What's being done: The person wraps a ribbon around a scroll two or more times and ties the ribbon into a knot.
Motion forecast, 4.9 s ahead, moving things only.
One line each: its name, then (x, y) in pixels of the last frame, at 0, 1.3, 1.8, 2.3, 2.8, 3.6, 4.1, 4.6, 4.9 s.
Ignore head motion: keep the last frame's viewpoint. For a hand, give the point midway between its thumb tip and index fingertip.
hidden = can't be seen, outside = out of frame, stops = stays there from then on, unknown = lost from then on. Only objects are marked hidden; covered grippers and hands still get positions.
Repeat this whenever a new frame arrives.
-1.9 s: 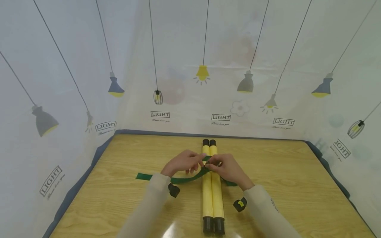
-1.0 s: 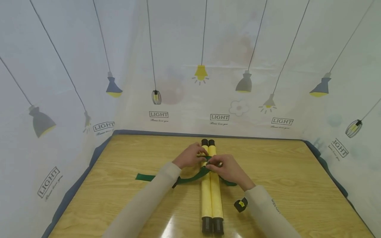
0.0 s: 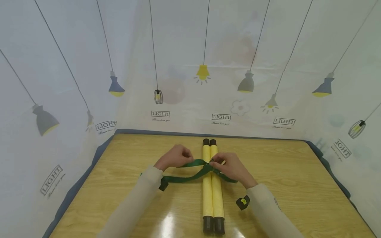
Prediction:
left hand: (194, 159) (224, 188) (207, 163) (209, 161) (208, 160) (205, 158) (203, 157) (199, 156) (197, 156)
right hand: (209, 162) (209, 159) (208, 160) (207, 160) (209, 160) (220, 186) (233, 189) (245, 192) (252, 193)

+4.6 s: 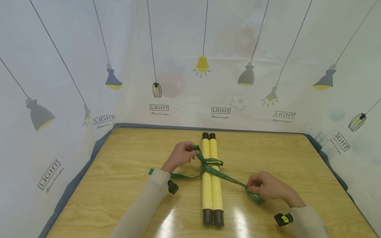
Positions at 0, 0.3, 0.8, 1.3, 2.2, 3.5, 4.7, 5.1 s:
green ribbon: (206, 166) (207, 166) (209, 167) (210, 167) (213, 167) (213, 164) stops
left hand: (199, 151) (196, 150) (193, 151) (191, 147) (210, 166) (211, 158) (210, 156) (204, 148)
right hand: (244, 185) (251, 187) (260, 193) (254, 184) (219, 158) (214, 156) stops

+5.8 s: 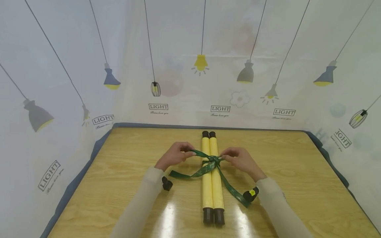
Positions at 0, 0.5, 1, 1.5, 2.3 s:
left hand: (196, 152) (193, 154) (190, 155) (189, 156) (190, 146)
right hand: (221, 154) (229, 156) (235, 158) (238, 160) (237, 149)

